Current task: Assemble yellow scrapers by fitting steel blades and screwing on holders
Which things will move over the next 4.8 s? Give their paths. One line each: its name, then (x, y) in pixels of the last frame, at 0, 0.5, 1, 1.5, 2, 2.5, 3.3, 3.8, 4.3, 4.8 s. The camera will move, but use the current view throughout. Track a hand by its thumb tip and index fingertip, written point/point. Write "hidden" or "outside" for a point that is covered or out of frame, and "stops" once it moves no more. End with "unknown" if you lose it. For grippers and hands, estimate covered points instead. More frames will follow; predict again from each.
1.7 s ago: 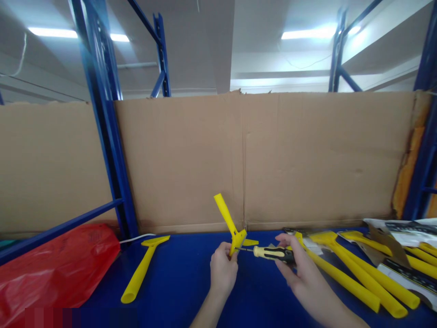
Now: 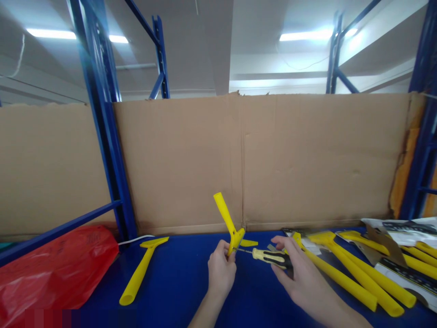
yellow scraper with fitted blade: (229, 223) (236, 223) (240, 225) (244, 228) (273, 260) (268, 257) (269, 257) (267, 258) (264, 265) (259, 267)
cream and black screwdriver: (267, 257) (268, 260) (269, 272) (270, 274) (269, 270) stops
right hand: (276, 258)/(271, 245) (273, 258)/(271, 263) (271, 275)/(263, 262) (273, 276)/(268, 274) (278, 236)/(272, 256) (268, 257)/(263, 250) (268, 256)/(264, 250) (265, 258)/(261, 252) (263, 269)/(257, 256) (263, 276)/(253, 261)

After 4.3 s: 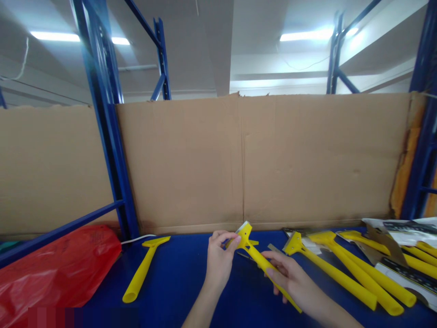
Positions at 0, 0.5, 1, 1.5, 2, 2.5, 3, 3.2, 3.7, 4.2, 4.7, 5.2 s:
yellow scraper with fitted blade: (264, 264) (259, 266) (257, 271) (265, 269) (265, 257) (232, 226) (227, 228) stops
left hand: (238, 236)/(239, 237) (241, 239)/(238, 238) (240, 249)/(233, 244) (238, 247)/(246, 239) (234, 251)/(247, 240) (238, 243)/(240, 239) (244, 248)/(242, 244) stops
right hand: (263, 268)/(257, 255) (263, 275)/(253, 260) (265, 280)/(252, 265) (262, 268)/(256, 256) (275, 247)/(265, 255) outside outside outside outside outside (302, 321)/(292, 316) (265, 281)/(268, 279)

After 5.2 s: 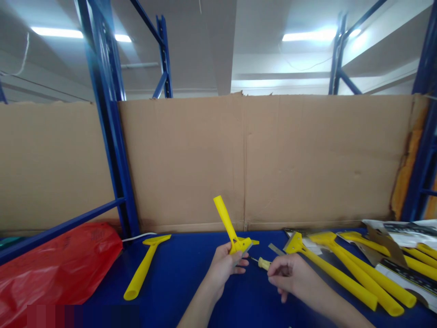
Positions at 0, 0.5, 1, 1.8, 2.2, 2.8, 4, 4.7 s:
yellow scraper with fitted blade: (229, 227) (231, 227) (237, 229) (239, 227) (231, 228) (221, 226) (226, 226) (228, 225)
cream and black screwdriver: (265, 264) (265, 264) (265, 264) (265, 264) (269, 265) (285, 249) (277, 254) (278, 250)
left hand: (244, 250)/(245, 245) (247, 252)/(248, 246) (254, 257)/(254, 251) (256, 258)/(256, 252) (251, 251)/(250, 246) (240, 243)/(238, 240) (238, 250)/(240, 243) (238, 249)/(238, 241)
right hand: (267, 280)/(269, 279) (256, 256)/(259, 260) (254, 249)/(250, 256) (256, 249)/(262, 250) (268, 262)/(268, 258) (288, 250)/(282, 244) (286, 260)/(280, 248) (285, 256)/(284, 242)

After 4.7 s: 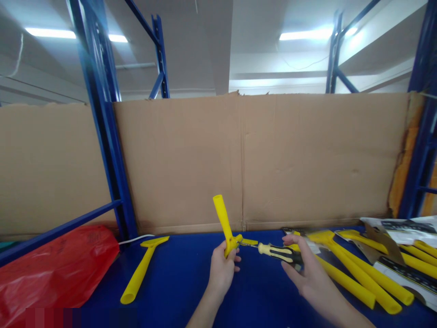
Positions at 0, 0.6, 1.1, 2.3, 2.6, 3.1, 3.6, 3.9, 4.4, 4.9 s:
right hand: (283, 256)/(282, 242) (279, 258)/(277, 248) (280, 251)/(281, 256) (278, 253)/(280, 245) (280, 248)/(281, 250) (281, 249)/(284, 243) (280, 253)/(283, 245) (278, 255)/(281, 250) (278, 254)/(281, 245) (277, 253)/(281, 244)

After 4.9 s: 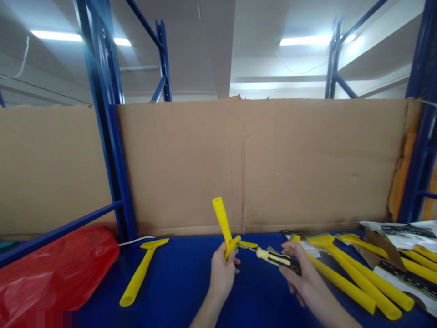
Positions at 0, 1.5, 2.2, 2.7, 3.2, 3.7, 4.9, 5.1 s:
yellow scraper with fitted blade: (225, 228) (227, 229) (228, 228) (228, 226) (223, 227) (213, 226) (269, 259) (288, 246)
cream and black screwdriver: (271, 258) (272, 257) (269, 260) (269, 260) (270, 259) (269, 267) (272, 277) (272, 277)
left hand: (237, 250)/(235, 243) (239, 249)/(236, 244) (238, 248)/(236, 244) (238, 249)/(236, 242) (235, 245)/(234, 238) (231, 240)/(225, 241) (250, 239)/(254, 249) (224, 230)/(227, 239)
right hand: (277, 257)/(281, 247) (280, 259)/(280, 254) (274, 265)/(272, 263) (274, 258)/(276, 264) (273, 260)/(273, 259) (277, 272)/(269, 264) (283, 264)/(266, 251) (293, 253)/(281, 240)

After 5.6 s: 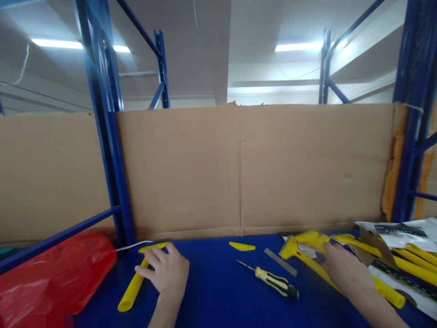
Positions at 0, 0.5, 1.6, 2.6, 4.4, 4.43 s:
yellow scraper with fitted blade: (338, 252) (349, 266) (343, 268) stops
yellow scraper handle: (139, 275) (147, 272) (216, 256) (231, 280) (253, 289) (254, 289)
steel blade strip: (281, 262) (281, 262) (279, 262) (269, 247) (256, 251) (256, 251)
left hand: (176, 255)/(170, 252) (168, 261)/(163, 260) (225, 236)/(218, 240) (235, 246)/(234, 246) (258, 254)/(260, 255) (258, 254)/(260, 255)
right hand: (334, 256)/(324, 257) (312, 244)/(308, 241) (292, 268)/(281, 262) (278, 251)/(279, 260) (262, 254)/(262, 263) (262, 254)/(262, 263)

